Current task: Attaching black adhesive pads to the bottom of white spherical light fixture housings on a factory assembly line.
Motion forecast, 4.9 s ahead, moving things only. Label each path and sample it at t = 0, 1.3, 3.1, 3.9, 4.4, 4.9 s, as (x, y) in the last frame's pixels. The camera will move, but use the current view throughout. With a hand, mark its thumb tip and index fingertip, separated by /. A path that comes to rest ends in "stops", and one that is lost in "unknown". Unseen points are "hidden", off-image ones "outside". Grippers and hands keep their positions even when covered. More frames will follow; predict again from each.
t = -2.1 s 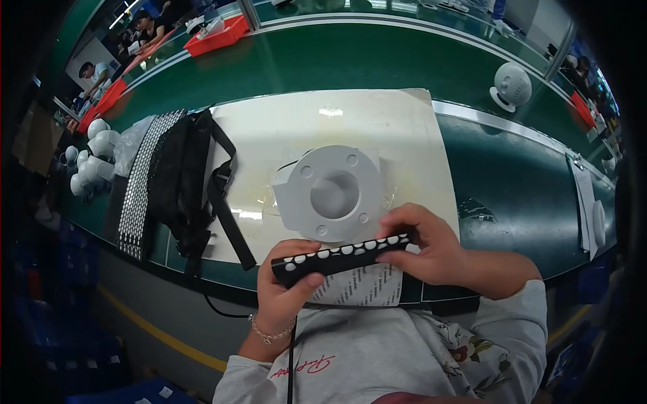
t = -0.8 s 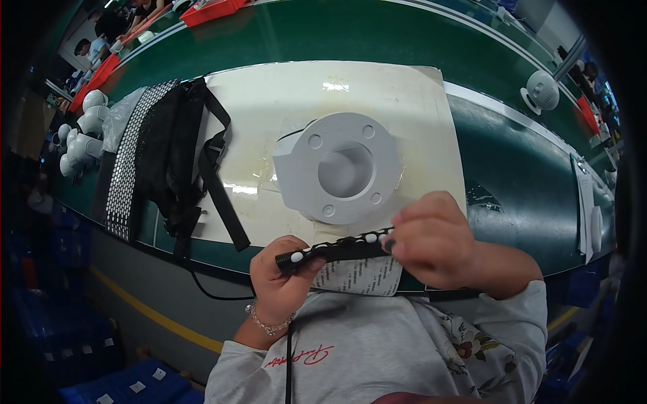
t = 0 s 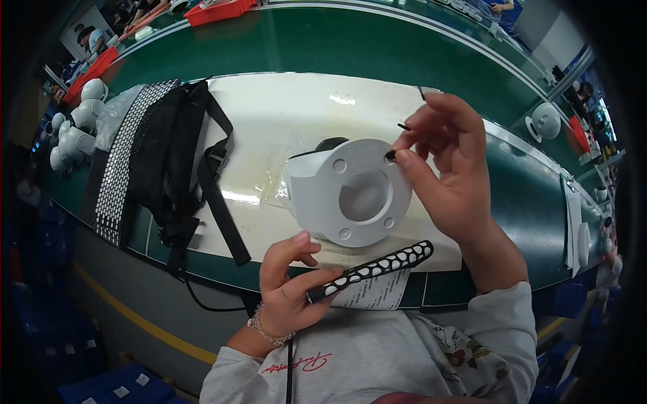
black adhesive pad sheet: (372, 271) (366, 261) (368, 256) (370, 262) (377, 262) (378, 264)
white spherical fixture housing: (351, 192) (326, 193) (351, 190) (337, 200) (328, 206) (416, 91)
round black adhesive pad: (390, 156) hidden (396, 151) (395, 155) (400, 152) (440, 58)
round black adhesive pad: (403, 126) (340, 166) (349, 155) (354, 160) (357, 157) (415, 69)
left hand: (337, 280)/(334, 268) (341, 269)/(345, 253) (342, 259)/(335, 249) (347, 266)/(341, 251) (352, 266)/(342, 257) (349, 269)/(343, 260)
right hand: (406, 161)/(421, 95) (375, 182)/(351, 162) (400, 233)/(406, 226) (416, 198)/(421, 135) (397, 219)/(383, 179) (463, 94)/(447, 85)

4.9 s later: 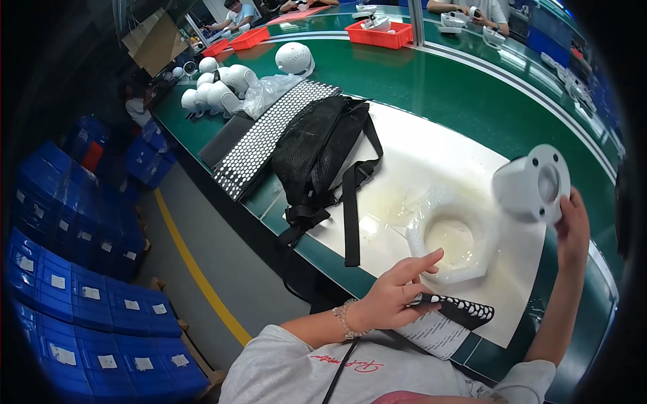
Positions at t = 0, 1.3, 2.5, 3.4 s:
right hand: (563, 195)/(554, 183) (507, 186)/(506, 178) unknown

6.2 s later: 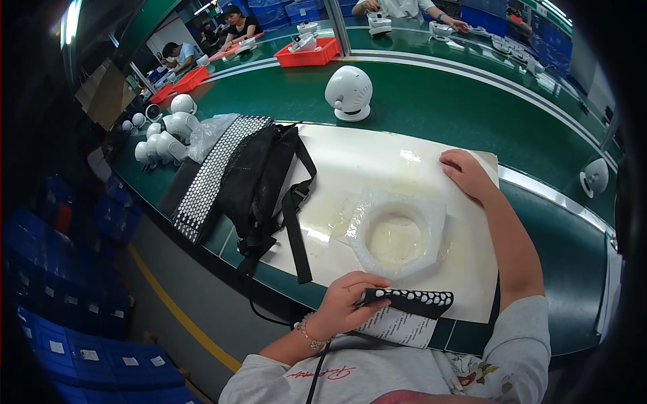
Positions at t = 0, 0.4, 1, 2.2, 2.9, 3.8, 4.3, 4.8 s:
white spherical fixture housing: (349, 92) (349, 92) (349, 92) (349, 92) (449, 121) (397, 238) (400, 237) (402, 235)

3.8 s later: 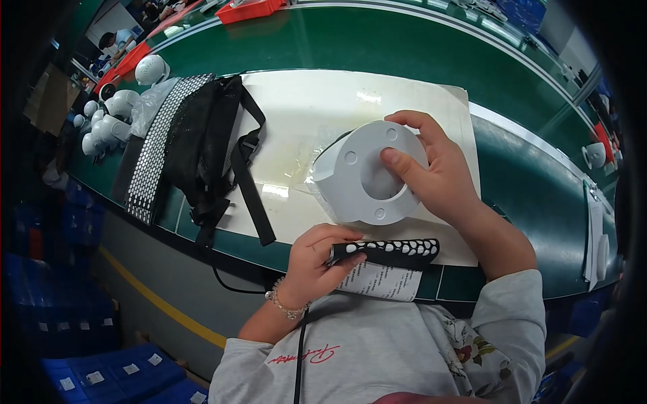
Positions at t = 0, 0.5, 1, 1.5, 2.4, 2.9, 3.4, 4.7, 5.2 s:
black adhesive pad sheet: (386, 252) (383, 255) (376, 250) (376, 254) (366, 265) (360, 255) (395, 263) (392, 254) (390, 250)
white spherical fixture housing: (369, 174) (372, 174) (373, 173) (373, 173) (373, 173) (373, 173) (369, 173) (354, 179) (366, 174)
round black adhesive pad: hidden hidden hidden hidden hidden hidden (388, 94) (352, 159) (364, 152)
left hand: (359, 258)/(354, 242) (356, 258)/(347, 248) (359, 258)/(348, 249) (355, 264)/(340, 263) (367, 271)/(363, 263) (364, 268)/(355, 259) (360, 268)/(359, 255) (367, 260)/(369, 248) (366, 256)/(366, 245)
right hand: (388, 155)/(389, 121) (414, 168)/(410, 143) (405, 254)/(412, 235) (409, 255)/(407, 237) (397, 268)/(404, 266) (398, 299)/(388, 275) (408, 139)/(409, 70) (394, 165)/(361, 145) (395, 210)/(402, 200)

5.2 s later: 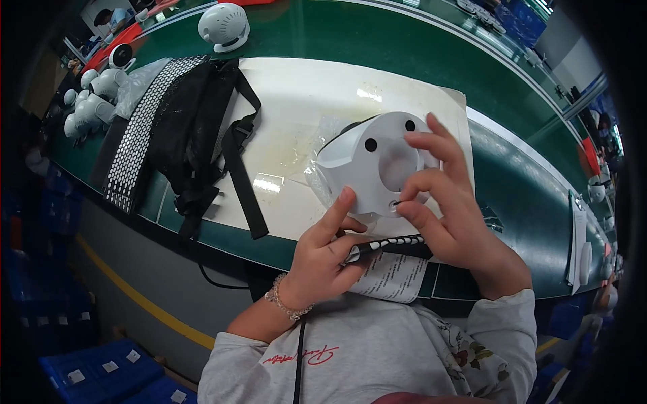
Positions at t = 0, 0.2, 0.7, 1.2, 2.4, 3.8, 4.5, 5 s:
black adhesive pad sheet: (389, 247) (387, 246) (380, 242) (358, 248) (397, 249) (396, 258) (386, 245) (386, 254)
white spherical fixture housing: (374, 167) (372, 165) (378, 167) (383, 167) (387, 164) (558, 128) stops
white spherical fixture housing: (223, 26) (223, 26) (223, 26) (223, 26) (223, 26) (223, 26) (411, 29) (387, 160)
round black adhesive pad: (371, 144) (369, 145) (366, 147) (365, 149) (358, 156) hidden hidden hidden
left hand: (364, 252)/(366, 241) (366, 251)/(362, 239) (368, 249)/(351, 242) (362, 253)/(358, 240) (364, 250)/(342, 249) (366, 261)/(352, 249) (359, 249)/(351, 213) (354, 251)/(341, 227)
right hand: (405, 205)/(412, 196) (402, 210)/(405, 205) (405, 242)/(407, 216) (394, 252)/(380, 247) (431, 202)/(433, 187) (373, 73)/(369, 68) (416, 38)/(420, 42) (425, 145)/(409, 148)

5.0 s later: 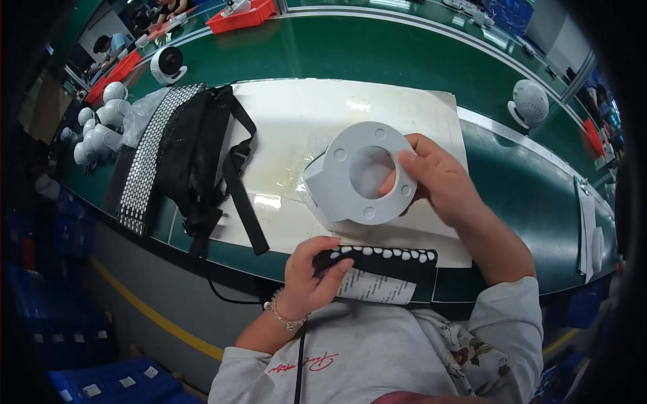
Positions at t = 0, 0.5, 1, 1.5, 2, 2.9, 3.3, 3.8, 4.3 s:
black adhesive pad sheet: (379, 262) (366, 249) (368, 248) (366, 249) (379, 256) (378, 252) (385, 247) (383, 248) (374, 249)
left hand: (349, 260)/(334, 239) (348, 263)/(323, 238) (342, 263)/(320, 252) (341, 262)/(321, 252) (352, 265)/(344, 250) (353, 259)/(356, 246) stops
right hand: (406, 154)/(393, 158) (405, 252)/(413, 214) (420, 235)/(413, 212) (419, 240)/(429, 237) (422, 198)/(457, 157) (385, 187)/(399, 136) (362, 151)/(350, 108) (373, 167)/(366, 98) (387, 222)/(386, 217)

